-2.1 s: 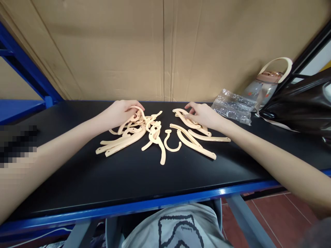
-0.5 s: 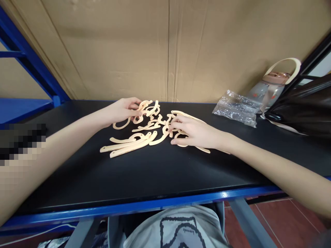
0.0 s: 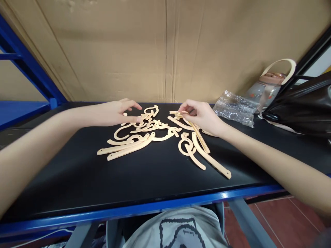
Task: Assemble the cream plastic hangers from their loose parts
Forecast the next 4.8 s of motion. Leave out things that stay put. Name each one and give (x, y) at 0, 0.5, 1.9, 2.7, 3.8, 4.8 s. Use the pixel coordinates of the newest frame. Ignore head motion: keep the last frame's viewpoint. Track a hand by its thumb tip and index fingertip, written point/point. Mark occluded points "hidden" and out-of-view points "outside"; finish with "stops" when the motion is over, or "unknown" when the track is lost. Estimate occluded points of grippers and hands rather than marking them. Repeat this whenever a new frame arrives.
pile of cream hanger parts: (160, 132) (165, 132) (168, 122) (163, 115) (156, 110) (150, 107)
left hand: (141, 121)/(141, 110) (146, 144)/(152, 119) (141, 108)/(129, 105) (155, 124)/(152, 104) (162, 130)/(164, 130) (170, 146)/(167, 127)
right hand: (184, 115)/(180, 114) (184, 105)/(181, 105) (207, 140)/(195, 121) (183, 119)/(179, 111) (173, 132)/(168, 132) (170, 139)/(169, 124)

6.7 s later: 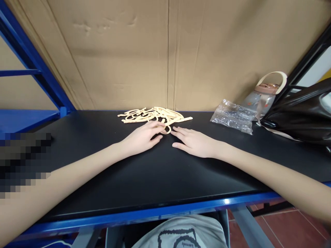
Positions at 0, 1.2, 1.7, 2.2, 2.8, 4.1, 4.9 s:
cream hanger hook: (167, 130) (169, 133) (169, 135) (184, 143) (185, 142) (187, 138) (187, 138)
long cream hanger arm: hidden hidden hidden hidden (161, 125) (165, 126) (169, 136)
left hand: (162, 136)/(166, 136) (162, 134)/(166, 127) (156, 128)/(158, 125) (153, 125)/(153, 126) (154, 124)/(154, 125) (162, 125)/(162, 124) (167, 140)/(163, 141)
right hand: (173, 146)/(171, 132) (171, 144)/(176, 141) (177, 138)/(175, 142) (185, 138)/(183, 144) (183, 136)/(177, 140) (179, 134)/(176, 130) (189, 118)/(184, 119)

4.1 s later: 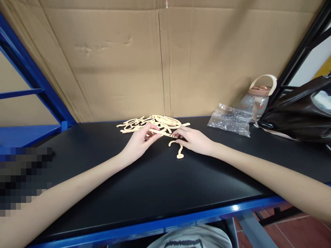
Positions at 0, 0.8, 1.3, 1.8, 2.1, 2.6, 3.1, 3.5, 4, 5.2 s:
long cream hanger arm: (163, 134) (167, 144) (168, 145) (167, 145) (166, 146) (166, 146) (166, 146) (171, 151) stops
long cream hanger arm: (178, 126) (177, 127) (180, 128) (187, 134) (193, 139) (195, 153) (195, 152) (196, 152) (193, 152) (193, 152)
small curved cream hanger extension: hidden hidden hidden hidden (157, 136) (156, 135) (158, 144) (156, 146) (152, 148) (152, 148)
small curved cream hanger extension: hidden hidden hidden hidden hidden hidden hidden hidden (173, 130) (193, 144)
left hand: (159, 134)/(159, 132) (165, 148)/(161, 149) (164, 149)/(163, 149) (161, 142)/(161, 146) (148, 134)/(150, 136) (147, 134)/(146, 136) (147, 140)/(154, 141) (157, 139)/(163, 136) (149, 127)/(152, 129) (150, 133)/(145, 119)
right hand: (177, 141)/(174, 138) (186, 125)/(182, 126) (188, 128)/(190, 128) (185, 133)/(188, 130) (187, 134)/(191, 136) (184, 147)/(194, 149) (181, 138)/(189, 144) (181, 139)/(190, 144) (177, 131)/(172, 132) (179, 130)/(186, 138)

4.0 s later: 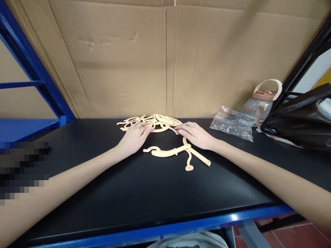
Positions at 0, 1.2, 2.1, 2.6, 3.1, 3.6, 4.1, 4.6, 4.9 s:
cream hanger hook: (190, 156) (190, 156) (190, 156) (190, 156) (190, 156) (190, 156) (190, 156) (178, 152) (175, 150)
long cream hanger arm: (171, 152) (171, 152) (171, 152) (172, 149) (172, 148) (164, 169) (165, 169) (173, 168) (172, 167)
small curved cream hanger extension: (174, 130) (195, 146) (195, 146) (195, 146) (192, 148) (189, 145) (193, 148) stops
left hand: (150, 126)/(153, 128) (151, 132)/(146, 118) (160, 138)/(164, 138) (165, 153)/(170, 153) (164, 148)/(166, 150) (160, 141)/(161, 146) (171, 172)/(165, 161) (167, 168)/(162, 171) (168, 169)/(161, 171)
right hand: (179, 131)/(173, 132) (181, 130)/(188, 140) (187, 131)/(189, 135) (195, 145)/(191, 145) (192, 148)/(188, 148) (192, 149)/(188, 149) (189, 160)/(184, 154) (188, 175)/(186, 176) (187, 163)/(181, 165)

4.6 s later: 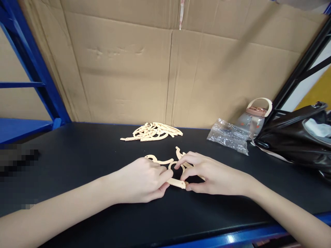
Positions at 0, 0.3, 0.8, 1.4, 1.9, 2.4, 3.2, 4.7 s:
cream hanger hook: (177, 164) (175, 162) (189, 154) (192, 149) (179, 139) (179, 157) (172, 166) (168, 152)
long cream hanger arm: (172, 181) (171, 180) (174, 187) (163, 175) (175, 176) (162, 171) (164, 177) (165, 170)
left hand: (166, 181)/(161, 184) (167, 182)/(159, 185) (165, 183)/(169, 186) (151, 175)/(148, 177) (171, 183)/(177, 181) (165, 175)/(168, 171) (169, 187)/(160, 180) (173, 180)/(163, 177)
right hand: (188, 190)/(186, 191) (187, 176)/(181, 178) (192, 154)/(187, 156) (195, 149)/(190, 152) (173, 160)/(173, 155) (176, 163)/(178, 160) (171, 174)/(170, 170) (185, 164)/(169, 167)

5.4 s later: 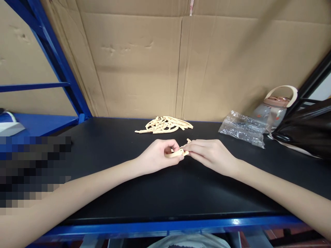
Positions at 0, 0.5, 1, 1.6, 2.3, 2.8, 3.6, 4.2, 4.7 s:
cream hanger hook: (187, 148) (187, 146) (187, 145) (188, 146) (188, 147) (186, 147) (184, 143) (197, 149) (198, 144)
long cream hanger arm: (173, 154) (175, 150) (175, 151) (177, 150) (176, 152) (176, 154) (172, 145) (173, 148) (172, 149)
left hand: (185, 157)/(174, 157) (184, 153)/(176, 155) (185, 153)/(176, 158) (186, 152)/(177, 158) (185, 154)/(176, 159) (185, 156)/(175, 158) (180, 148)/(172, 148) (181, 152)/(174, 150) (180, 154)/(174, 152)
right hand: (189, 153)/(181, 152) (190, 149)/(184, 147) (189, 148)/(184, 145) (189, 151)/(187, 149) (187, 154)/(186, 154) (191, 150)/(189, 155) (198, 150)/(182, 150) (196, 143)/(187, 144) (190, 141)/(186, 142)

